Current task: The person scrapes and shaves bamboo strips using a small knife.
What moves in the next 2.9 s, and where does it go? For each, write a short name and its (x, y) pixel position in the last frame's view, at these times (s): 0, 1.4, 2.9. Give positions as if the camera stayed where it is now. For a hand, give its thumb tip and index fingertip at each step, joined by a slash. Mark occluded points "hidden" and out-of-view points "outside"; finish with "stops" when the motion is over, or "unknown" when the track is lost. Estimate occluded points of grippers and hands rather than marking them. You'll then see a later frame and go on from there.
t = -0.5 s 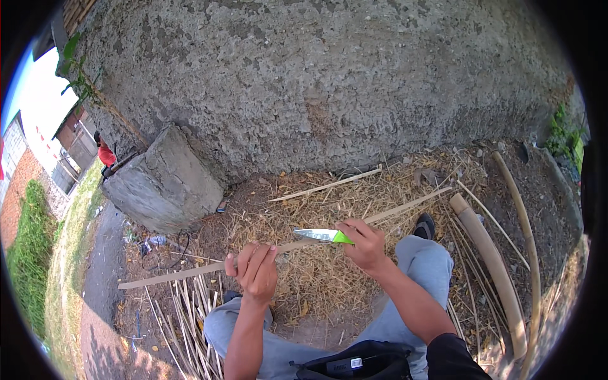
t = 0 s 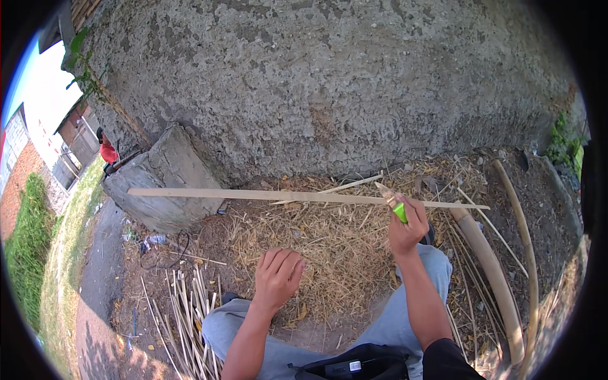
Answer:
long flat bamboo strip: (304, 197) (350, 226) (291, 235)
small green-handled knife: (396, 205) (384, 228) (365, 221)
left hand: (299, 264)/(298, 258) (315, 261)/(307, 241) (261, 280)/(256, 280)
right hand: (397, 207)/(399, 197) (377, 213)/(376, 220) (370, 230)/(363, 230)

